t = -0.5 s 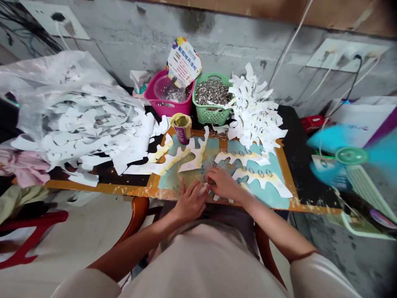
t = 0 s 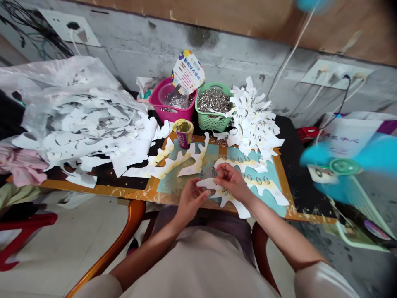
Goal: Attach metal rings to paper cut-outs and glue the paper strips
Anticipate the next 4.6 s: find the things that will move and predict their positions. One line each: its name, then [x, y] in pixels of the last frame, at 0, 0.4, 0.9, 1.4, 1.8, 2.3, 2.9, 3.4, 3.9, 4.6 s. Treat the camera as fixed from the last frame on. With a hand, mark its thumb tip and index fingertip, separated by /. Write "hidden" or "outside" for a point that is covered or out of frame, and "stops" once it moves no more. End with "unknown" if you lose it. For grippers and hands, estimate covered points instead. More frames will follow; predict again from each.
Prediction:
white paper cut-out with metal rings: [222, 193] [225, 197] [217, 188] [217, 189] [215, 189] [215, 191] [205, 196] [201, 197] [205, 199] [203, 199]
left hand: [208, 190]/[204, 181] [219, 191]/[218, 191] [202, 176]/[205, 182] [214, 186]/[208, 184] [213, 185]/[207, 182] [213, 186]/[207, 183] [195, 196]/[197, 184] [201, 193]/[203, 193] [200, 193]/[200, 196] [198, 196]/[203, 197]
right hand: [215, 180]/[217, 171] [217, 183]/[215, 172] [220, 183]/[225, 179] [217, 179]/[220, 180] [216, 183]/[217, 183] [215, 185]/[215, 186] [203, 188]/[201, 190] [205, 196]/[203, 196] [204, 195]/[205, 195] [211, 200]/[203, 191]

